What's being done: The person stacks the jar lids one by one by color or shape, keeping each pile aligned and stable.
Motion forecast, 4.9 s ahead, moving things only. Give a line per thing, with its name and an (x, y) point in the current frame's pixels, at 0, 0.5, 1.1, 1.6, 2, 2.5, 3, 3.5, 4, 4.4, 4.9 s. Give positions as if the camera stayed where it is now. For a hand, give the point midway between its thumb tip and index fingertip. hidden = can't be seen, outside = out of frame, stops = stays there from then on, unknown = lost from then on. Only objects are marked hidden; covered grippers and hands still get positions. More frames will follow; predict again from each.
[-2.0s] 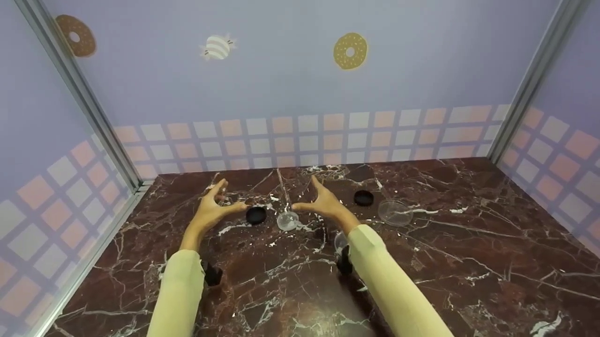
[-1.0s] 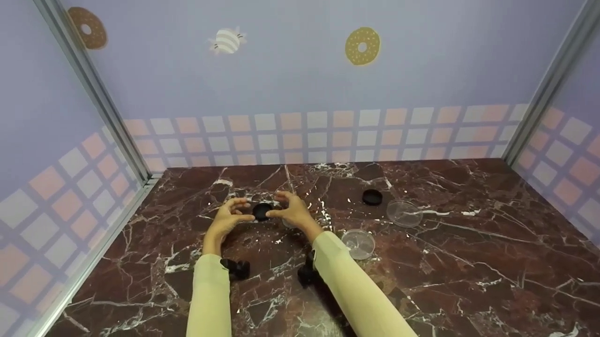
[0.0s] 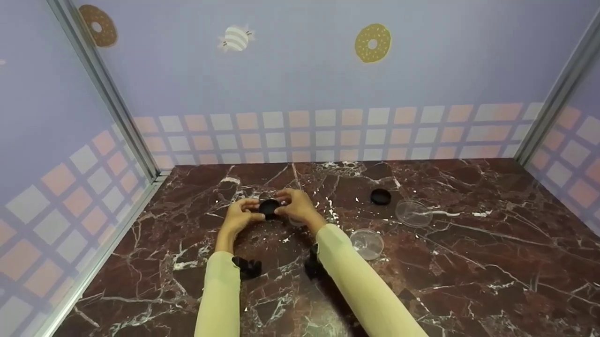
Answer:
black jar lid: (270, 209) (269, 195) (281, 212) (280, 227) (282, 235) (283, 243) stops
left hand: (259, 206) (260, 195) (271, 213) (271, 223) (273, 232) (273, 240) (272, 241) (270, 240) (266, 216) (311, 198) (366, 190)
right hand: (272, 199) (274, 187) (285, 206) (285, 218) (286, 225) (288, 232) (289, 234) (289, 233) (293, 210) (337, 185) (386, 178)

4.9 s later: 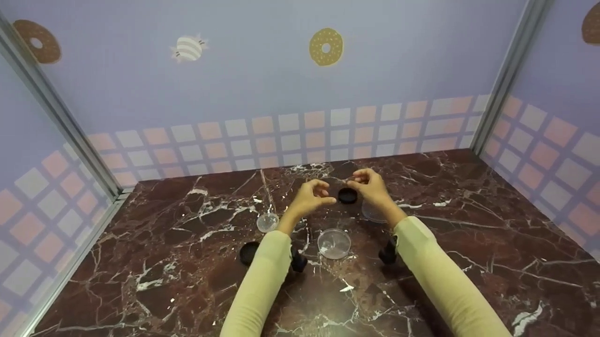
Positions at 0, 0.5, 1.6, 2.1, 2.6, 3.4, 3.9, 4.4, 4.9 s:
black jar lid: (348, 196) (348, 196) (345, 195) (344, 194) (340, 188) (323, 173) (316, 172) (307, 173) (288, 186)
left hand: (329, 190) (339, 186) (337, 195) (336, 193) (332, 188) (315, 175) (307, 172) (297, 174) (278, 186)
right hand: (349, 176) (352, 183) (349, 191) (347, 190) (342, 183) (327, 171) (323, 169) (313, 171) (292, 183)

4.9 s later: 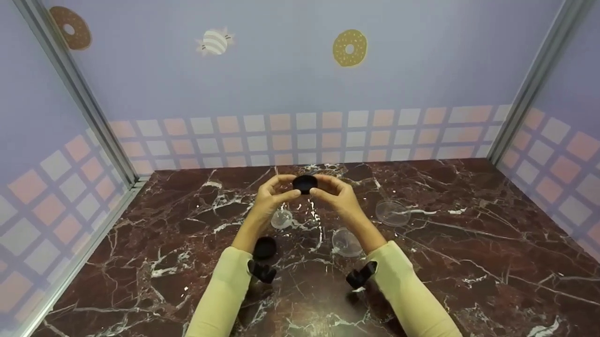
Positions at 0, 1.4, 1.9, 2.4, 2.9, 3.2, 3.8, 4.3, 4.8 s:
black jar lid: (305, 183) (265, 229) (261, 236) (261, 241) (263, 244) stops
left hand: (295, 182) (256, 226) (253, 232) (254, 240) (255, 242) (255, 243) (255, 242) (257, 220) (303, 186)
right hand: (309, 181) (270, 224) (266, 230) (266, 237) (268, 238) (268, 239) (268, 238) (269, 227) (309, 185)

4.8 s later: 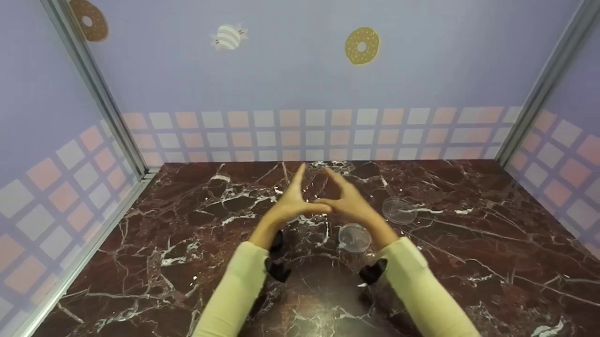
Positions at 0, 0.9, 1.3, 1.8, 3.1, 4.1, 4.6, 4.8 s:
large clear lid: (399, 211) (399, 211) (399, 211) (399, 211) (397, 198) (366, 168) (339, 188) (332, 199)
left hand: (313, 181) (371, 190) (372, 195) (379, 202) (382, 192) (349, 166) (323, 184) (317, 193)
right hand: (318, 180) (409, 189) (408, 202) (406, 206) (406, 196) (379, 167) (350, 186) (343, 195)

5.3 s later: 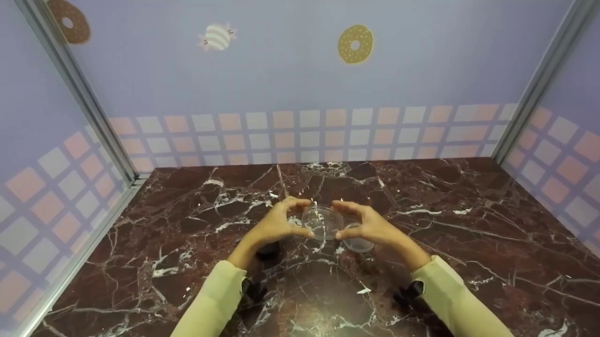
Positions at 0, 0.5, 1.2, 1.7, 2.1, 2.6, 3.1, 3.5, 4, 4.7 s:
large clear lid: (322, 223) (320, 236) (318, 242) (319, 245) stops
left hand: (309, 215) (306, 231) (305, 237) (305, 241) (304, 238) (305, 212) (340, 224) (347, 230) stops
right hand: (331, 215) (326, 227) (327, 232) (329, 232) (328, 230) (343, 211) (362, 216) (367, 227) (367, 233) (367, 231)

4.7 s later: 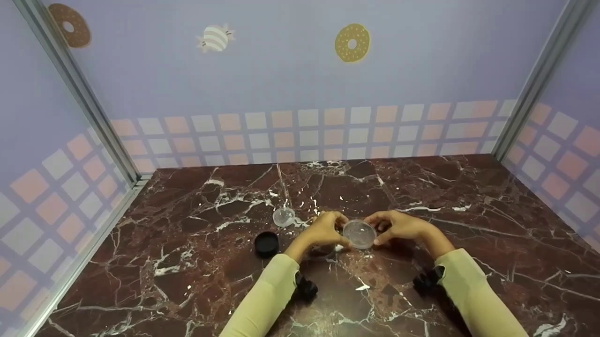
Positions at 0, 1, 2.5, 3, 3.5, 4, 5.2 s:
medium clear lid: (359, 234) (336, 202) (318, 236) (317, 240) stops
left hand: (346, 231) (323, 201) (304, 234) (303, 236) (302, 237) (300, 230) (268, 207)
right hand: (366, 229) (345, 197) (327, 232) (326, 236) (327, 236) (324, 231) (291, 210)

